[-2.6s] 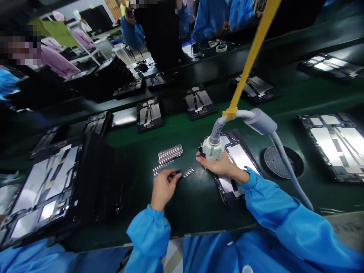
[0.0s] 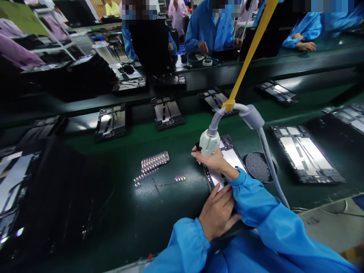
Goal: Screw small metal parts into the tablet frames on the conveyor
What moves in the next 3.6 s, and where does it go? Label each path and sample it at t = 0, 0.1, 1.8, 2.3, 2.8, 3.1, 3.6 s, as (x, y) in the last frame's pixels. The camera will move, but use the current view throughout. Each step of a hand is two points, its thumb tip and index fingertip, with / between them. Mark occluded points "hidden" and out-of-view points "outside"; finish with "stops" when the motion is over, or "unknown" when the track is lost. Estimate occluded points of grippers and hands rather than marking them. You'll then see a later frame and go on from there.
white electric screwdriver: (209, 143) (210, 143) hidden (269, 161) (314, 143) (303, 144) (286, 140)
black tablet frame with silver panels: (226, 167) (226, 167) (97, 110) (101, 115) stops
black tablet frame with silver panels: (168, 113) (168, 113) (168, 113) (154, 98) (223, 147) (234, 173) (234, 170)
left hand: (241, 214)/(240, 196) (238, 210)/(238, 193) (105, 127)/(101, 123) (137, 122)/(141, 115) (182, 172)/(194, 156) (221, 206)/(236, 192) (226, 204)/(242, 199)

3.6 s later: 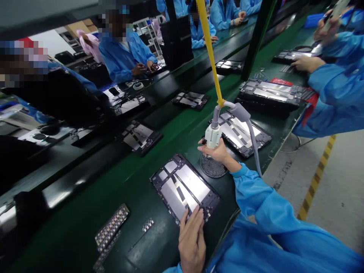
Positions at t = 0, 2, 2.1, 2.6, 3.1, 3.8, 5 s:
white electric screwdriver: (213, 136) (148, 192) (149, 187) (221, 130) (208, 133) (199, 141) (143, 178)
left hand: (196, 227)/(203, 215) (69, 243)/(68, 246) (105, 236)/(105, 234) (150, 231)/(146, 225) (150, 226)/(145, 229) (142, 228)/(141, 230) (145, 241)/(154, 234)
right hand: (196, 148)/(198, 145) (130, 214)/(133, 209) (131, 210)/(132, 202) (199, 144)/(202, 140) (193, 146)/(195, 142) (171, 163)/(172, 155) (125, 206)/(130, 196)

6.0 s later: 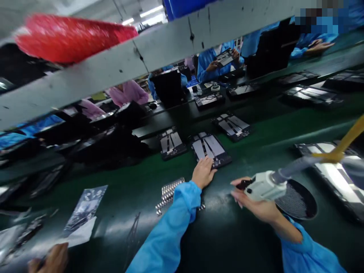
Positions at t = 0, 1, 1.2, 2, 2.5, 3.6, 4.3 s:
white electric screwdriver: (228, 175) (251, 184) (271, 181) (327, 164) (313, 165) (217, 165) (213, 174)
black tablet frame with silver panels: (209, 149) (201, 135) stops
black tablet frame with silver panels: (172, 143) (161, 146) (174, 155) (236, 193) (239, 197) stops
left hand: (216, 170)/(214, 161) (144, 152)/(143, 143) unknown

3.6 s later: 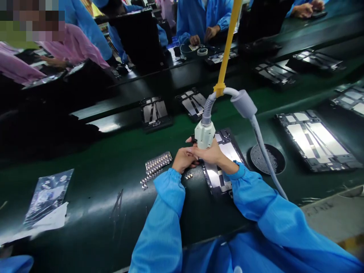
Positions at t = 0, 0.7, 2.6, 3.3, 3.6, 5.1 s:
white electric screwdriver: (205, 134) (200, 144) (251, 127) (213, 127) (214, 126) (224, 148)
black tablet frame with silver panels: (193, 104) (193, 104) (193, 104) (193, 104) (193, 104) (164, 108)
short strip of small metal parts: (189, 176) (190, 175) hidden hidden hidden (180, 166)
left hand: (201, 158)/(199, 155) (190, 170)/(189, 169) unknown
right hand: (185, 150)/(187, 142) (183, 154)/(186, 151) (230, 141)/(229, 130) (190, 141)/(193, 134) (191, 140)/(194, 134) (210, 158)/(209, 149)

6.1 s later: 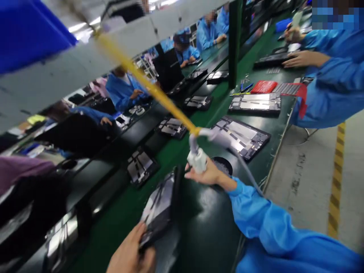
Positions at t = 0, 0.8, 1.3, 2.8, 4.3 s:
white electric screwdriver: (197, 160) (216, 141) (212, 145) (161, 201) (207, 153)
right hand: (184, 178)/(186, 172) (202, 154)/(202, 149) (200, 156)/(201, 151) (149, 224)/(154, 214) (192, 167)/(194, 162)

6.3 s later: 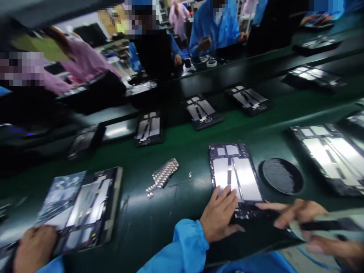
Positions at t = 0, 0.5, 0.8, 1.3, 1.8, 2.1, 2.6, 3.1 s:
white electric screwdriver: (330, 227) (263, 169) (259, 175) (355, 152) (317, 153) (310, 153) (276, 142) (223, 148)
black tablet frame with silver panels: (234, 178) (142, 125) (133, 130) stops
black tablet frame with silver panels: (201, 111) (201, 111) (201, 111) (205, 134) (236, 176) (233, 179) stops
left hand: (241, 223)/(237, 199) (135, 141)/(137, 135) (183, 135)/(183, 125) (190, 146)/(193, 130) (235, 212)/(252, 206) (230, 203)/(233, 199) (214, 171)/(210, 171) (212, 170)/(209, 169)
right hand: (312, 244)/(304, 236) (243, 196)/(238, 191) (244, 200)/(230, 186) (302, 155)/(298, 149) (284, 155)/(284, 149) (282, 155)/(282, 151) (235, 156)/(234, 146) (200, 163)/(202, 155)

